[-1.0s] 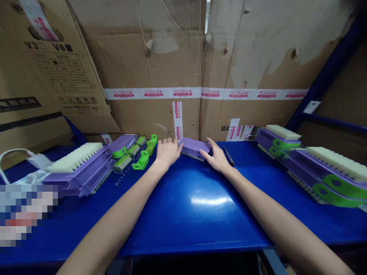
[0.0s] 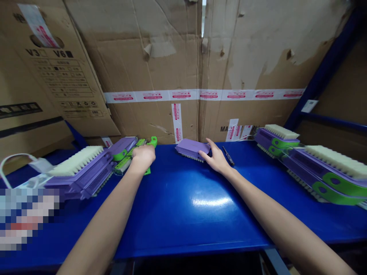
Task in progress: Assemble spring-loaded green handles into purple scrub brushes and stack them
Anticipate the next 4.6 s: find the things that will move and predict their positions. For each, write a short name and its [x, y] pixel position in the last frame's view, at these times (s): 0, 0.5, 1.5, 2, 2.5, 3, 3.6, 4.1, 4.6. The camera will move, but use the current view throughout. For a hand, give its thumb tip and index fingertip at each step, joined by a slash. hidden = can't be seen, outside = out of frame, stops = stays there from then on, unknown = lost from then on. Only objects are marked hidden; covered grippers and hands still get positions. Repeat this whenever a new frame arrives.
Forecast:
purple scrub brush body: [192, 150] [197, 146] [196, 143] [192, 146] [186, 151] [184, 149] [186, 154] [181, 153] [182, 154]
green U-shaped end cap: [147, 170] [180, 157] [200, 157] [203, 155] [203, 156] [205, 157] [201, 158] [196, 153] [196, 152]
left hand: [151, 161]/[152, 156] [178, 159]/[179, 161] [187, 152]/[194, 144] [192, 156]/[194, 152] [189, 159]/[195, 145] [192, 157]/[191, 143] [194, 163]/[194, 143] [189, 160]/[190, 145] [189, 160]/[191, 145]
right hand: [200, 151]/[205, 139] [200, 150]/[207, 138] [207, 145]/[207, 137] [209, 145]/[209, 140] [206, 147]/[205, 141] [207, 146]/[206, 140] [200, 149]/[203, 141] [198, 154]/[198, 141] [198, 154]/[198, 141]

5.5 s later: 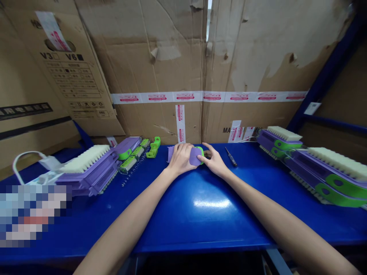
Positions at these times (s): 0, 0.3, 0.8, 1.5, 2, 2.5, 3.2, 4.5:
purple scrub brush body: [185, 155] [185, 155] [186, 154] [190, 147] [193, 145] stops
green U-shaped end cap: [201, 154] [200, 154] [200, 152] [200, 149] [204, 146] hidden hidden hidden
left hand: [197, 161]/[195, 148] [196, 162]/[195, 148] [193, 162]/[193, 146] [187, 154]/[182, 144] [190, 155]/[188, 147] [192, 157]/[190, 146] [191, 157]/[194, 149] [144, 158]/[141, 153]
right hand: [197, 156]/[201, 143] [197, 156]/[201, 143] [198, 153]/[203, 142] [209, 148]/[210, 142] [203, 157]/[203, 142] [207, 152]/[205, 142] [205, 153]/[203, 143] [205, 152]/[203, 146]

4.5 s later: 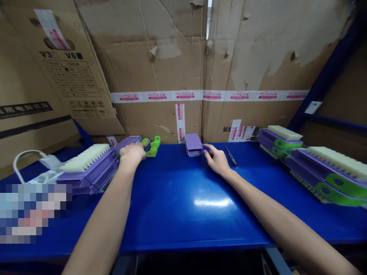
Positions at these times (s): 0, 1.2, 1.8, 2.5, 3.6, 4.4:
long metal coil spring: hidden [180, 164] [182, 162] [182, 162] [182, 162] [188, 156]
small green plastic holder: [128, 165] [128, 165] [128, 165] hidden hidden [186, 158]
left hand: [144, 157]/[141, 153] [187, 164]/[187, 159] [155, 153]/[150, 150] [156, 154]/[146, 149] [137, 162]/[140, 158] [182, 156]/[186, 157]

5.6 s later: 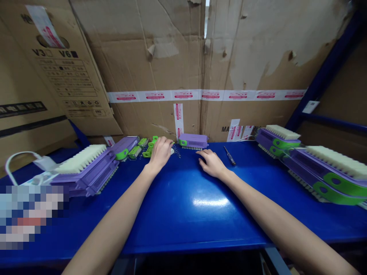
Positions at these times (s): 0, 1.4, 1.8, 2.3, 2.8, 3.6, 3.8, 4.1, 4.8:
long metal coil spring: [176, 150] [190, 150] [201, 154] [207, 151] [214, 148] [211, 151] stops
left hand: [172, 144]/[173, 143] [190, 151]/[190, 146] [197, 159]/[195, 151] [190, 160]/[192, 152] [192, 153]/[195, 155] [191, 155]/[193, 151] [190, 154]/[192, 151] [195, 153]/[196, 152] [196, 153]/[194, 154]
right hand: [200, 159]/[195, 153] [196, 162]/[193, 146] [199, 157]/[194, 152] [201, 149]/[203, 148] [201, 150]/[203, 146] [197, 154]/[198, 149] stops

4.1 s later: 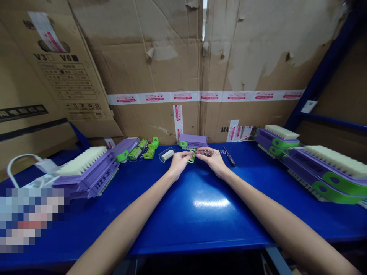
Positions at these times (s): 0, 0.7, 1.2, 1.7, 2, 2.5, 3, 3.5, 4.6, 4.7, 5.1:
long metal coil spring: [210, 153] [210, 153] [207, 155] [206, 154] [203, 154] [206, 157] [204, 158] [204, 157] [201, 157] [201, 156] [204, 160]
left hand: [195, 154]/[196, 153] [196, 154]/[194, 155] [193, 161]/[193, 148] [191, 159]/[193, 149] [191, 160]/[195, 151] [194, 158]/[196, 153] [194, 162]/[197, 154] stops
right hand: [196, 155]/[198, 150] [197, 155]/[198, 151] [194, 158]/[195, 154] [193, 159]/[195, 154] [194, 162]/[192, 156] [195, 160]/[193, 156] [195, 162]/[193, 159] [195, 161]/[193, 159] [195, 160]/[192, 156] stops

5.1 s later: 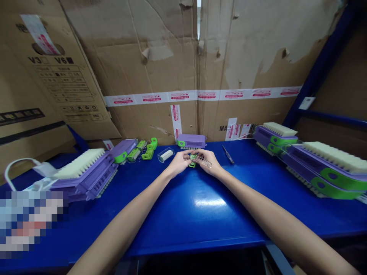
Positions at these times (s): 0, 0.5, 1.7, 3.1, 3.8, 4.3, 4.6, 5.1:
long metal coil spring: [202, 159] [201, 159] [200, 160] [204, 155] [201, 152] [192, 137] [200, 130] [200, 144]
small green plastic holder: [193, 160] [192, 159] [192, 161] [191, 155] [192, 156] [201, 147] [212, 143] [209, 144]
white block in clear case: [166, 156] [166, 156] [166, 156] [166, 156] [166, 156] [166, 156] [166, 156] [158, 156]
left hand: [192, 163]/[197, 151] [192, 162]/[196, 152] [192, 163]/[195, 153] [193, 163]/[192, 151] [192, 158]/[189, 160] [190, 159]/[194, 151] [187, 158]/[185, 146] [180, 155]/[176, 146]
right hand: [194, 159]/[191, 156] [194, 162]/[191, 157] [194, 162]/[192, 157] [192, 157]/[191, 153] [193, 154]/[194, 147] [195, 150]/[196, 148] [204, 143]/[204, 144] [202, 145]/[202, 147]

